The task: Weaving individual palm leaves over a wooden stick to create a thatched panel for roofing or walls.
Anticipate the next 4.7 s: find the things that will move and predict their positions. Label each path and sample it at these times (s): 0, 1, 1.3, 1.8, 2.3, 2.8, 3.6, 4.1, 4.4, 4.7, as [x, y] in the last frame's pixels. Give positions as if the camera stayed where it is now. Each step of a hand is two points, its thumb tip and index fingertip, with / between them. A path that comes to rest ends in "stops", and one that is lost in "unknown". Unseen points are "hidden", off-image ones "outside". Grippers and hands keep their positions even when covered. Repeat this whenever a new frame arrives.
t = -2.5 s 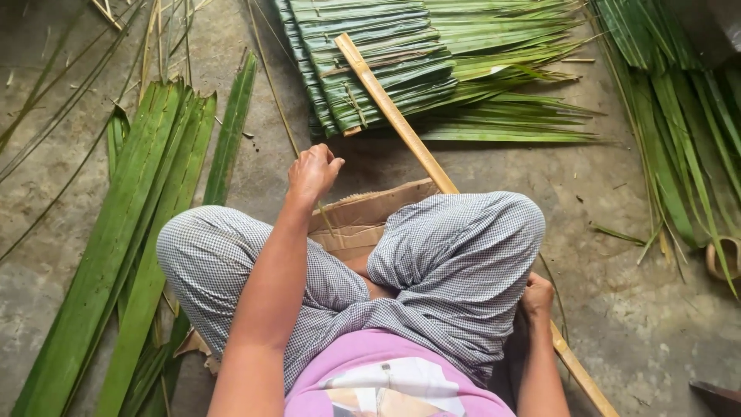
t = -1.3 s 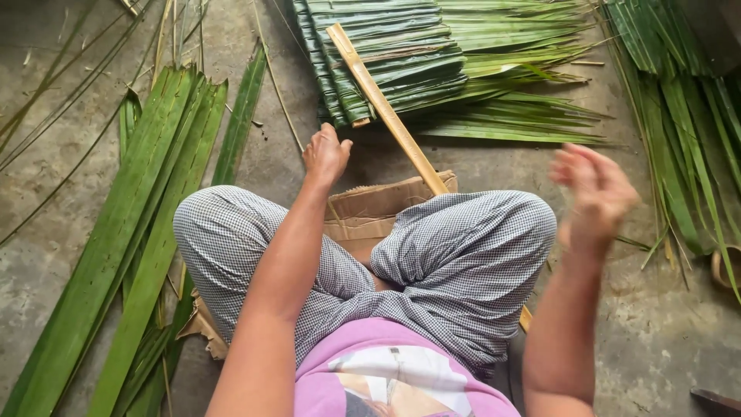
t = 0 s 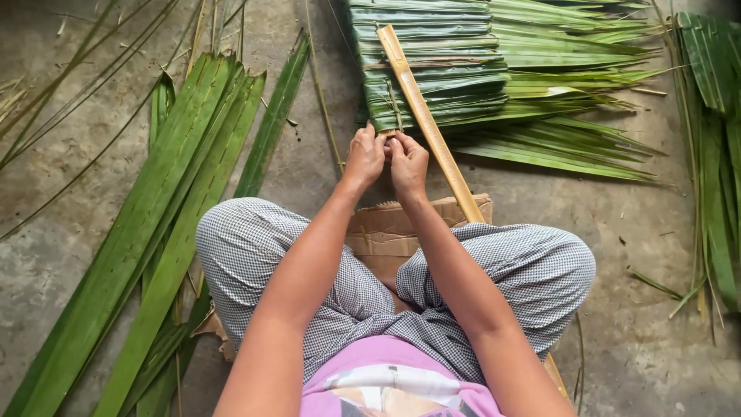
small bunch of broad palm leaves: [125, 226] [125, 226] [125, 226] [125, 226] [125, 226] [125, 226] [122, 235] [117, 239] [116, 240] [133, 225]
left hand: [384, 137]/[374, 125] [383, 140]/[365, 120] [374, 140]/[362, 126] [368, 142]/[368, 135] [344, 120]/[342, 111] [280, 87]/[281, 77] [180, 189]/[156, 176] [176, 190]/[145, 174] [152, 184]/[148, 181] [150, 178]/[145, 172]
right hand: [396, 140]/[395, 130] [387, 151]/[396, 133] [398, 154]/[398, 142] [499, 138]/[494, 133] [481, 151]/[480, 146] [388, 184]/[383, 176] [379, 187]/[375, 183] stops

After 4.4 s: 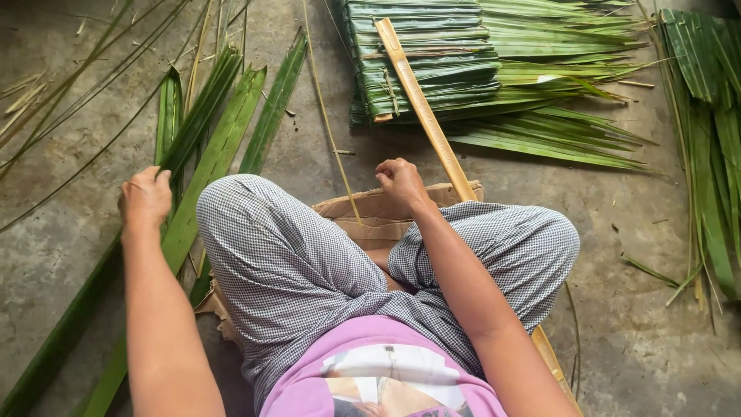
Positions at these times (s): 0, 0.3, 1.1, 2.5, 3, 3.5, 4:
woven palm thatch panel: [454, 50] [454, 50] [454, 50] [473, 60] [499, 50] [489, 43] [476, 47]
small bunch of broad palm leaves: [130, 226] [145, 211] [136, 224] [204, 165] stops
left hand: [163, 174]/[160, 172] [161, 167]/[157, 162] [193, 180]/[164, 168] [394, 79]/[407, 88] [415, 48]/[435, 58] [418, 98]/[419, 88] [396, 83]/[398, 89]
right hand: [382, 178]/[379, 173] [382, 178]/[379, 172] [383, 176]/[381, 171] [427, 155]/[456, 132] [445, 139]/[480, 117] [405, 136]/[429, 108] [411, 152]/[425, 124]

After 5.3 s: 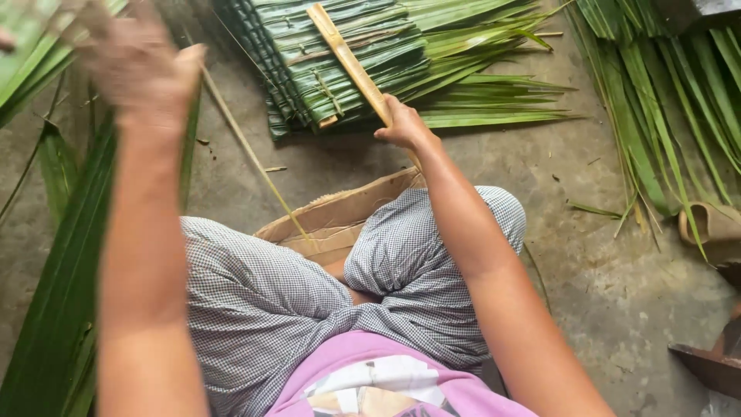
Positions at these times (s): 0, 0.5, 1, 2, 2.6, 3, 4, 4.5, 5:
long bamboo stick: [418, 161] [431, 163] [423, 154] [417, 148] [431, 159] [439, 166] [443, 176] [448, 175] [452, 171]
bundle of green palm leaves: [29, 52] [50, 99] [69, 141] [66, 162] [79, 223] [153, 214] stops
right hand: [381, 137]/[387, 96] [385, 135]/[392, 100] [391, 133]/[400, 101] [392, 126]/[402, 100] [394, 128]/[397, 97] [391, 126]/[402, 92] [387, 123]/[397, 93] stops

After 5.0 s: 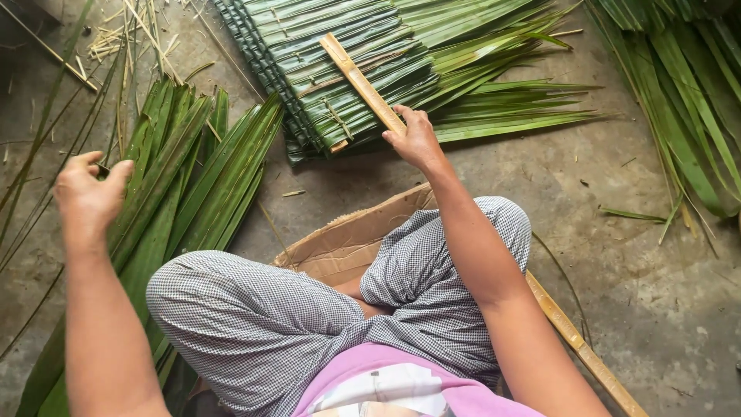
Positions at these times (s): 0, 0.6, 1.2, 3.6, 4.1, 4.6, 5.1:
long bamboo stick: [443, 183] [442, 186] [441, 186] [426, 185] [428, 176] [427, 166] [427, 168]
bundle of green and brownish palm leaves: hidden hidden hidden hidden [132, 104] [138, 76] [127, 83]
left hand: [127, 166]/[96, 157] [102, 97]/[53, 73] [178, 159]/[122, 116] unknown
right hand: [388, 135]/[396, 108] [387, 136]/[396, 108] [386, 135]/[397, 108] [389, 113]/[405, 83] [392, 117]/[405, 86] [389, 115]/[401, 84] [388, 116]/[400, 83]

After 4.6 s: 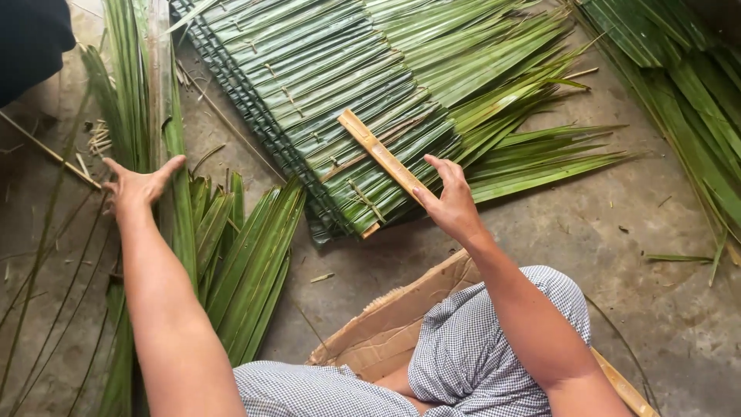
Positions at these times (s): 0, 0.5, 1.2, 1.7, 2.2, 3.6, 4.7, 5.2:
long bamboo stick: [465, 243] [466, 245] [460, 254] [457, 251] [459, 252] [455, 252] [462, 272] [444, 267]
bundle of green and brownish palm leaves: [145, 168] [137, 168] [42, 250] outside outside stops
small dark scrap: hidden hidden hidden hidden hidden hidden [97, 148] [138, 173]
left hand: [180, 160]/[102, 162] [147, 176]/[128, 176] [65, 248]/[39, 239] outside outside [90, 154]/[87, 133] [102, 156]/[105, 149] [136, 170]/[131, 164]
right hand: [418, 192]/[427, 158] [417, 193]/[426, 158] [417, 194]/[428, 162] [412, 194]/[425, 163] [406, 206]/[416, 174] [409, 246]/[407, 204] [408, 253]/[405, 208] [397, 252]/[390, 209]

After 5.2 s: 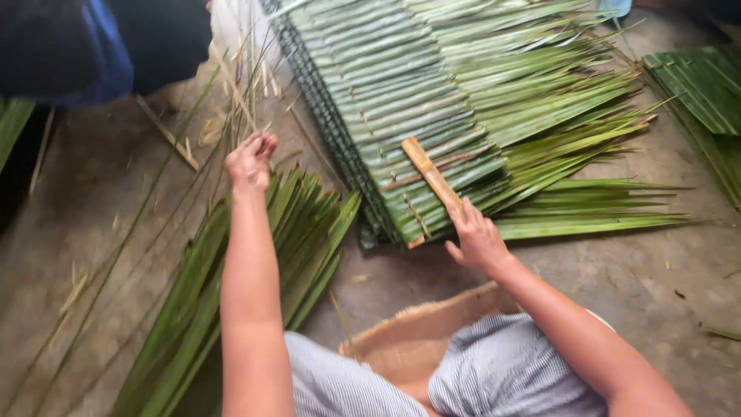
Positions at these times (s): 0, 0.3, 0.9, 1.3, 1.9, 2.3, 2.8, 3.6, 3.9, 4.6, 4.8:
long bamboo stick: [492, 264] [501, 264] [503, 251] [498, 245] [499, 248] [499, 245] [496, 240] [501, 231] [503, 235] [487, 242] [486, 244]
small dark scrap: [263, 139] [275, 177] [190, 243] [164, 268] [136, 289] [131, 299] [125, 267] stops
single dark green palm leaf: hidden hidden hidden hidden hidden hidden hidden hidden [183, 335] [169, 328] [158, 327]
left hand: [258, 139]/[256, 134] [269, 181]/[267, 171] [190, 252]/[178, 240] [164, 275]/[148, 264] [125, 300]/[132, 293] [111, 309]/[128, 306] [138, 305]/[122, 307] [229, 299]/[214, 291] [233, 295]/[217, 290] [192, 283]/[195, 284] [198, 258]/[199, 253]
right hand: [450, 245]/[450, 203] [448, 238]/[455, 195] [468, 241]/[489, 203] [467, 239]/[489, 204] [468, 241]/[491, 206] [469, 240]/[493, 206] [467, 238]/[488, 203] [488, 232]/[494, 211] [489, 230]/[491, 210] [464, 229]/[466, 211] [457, 223]/[471, 196]

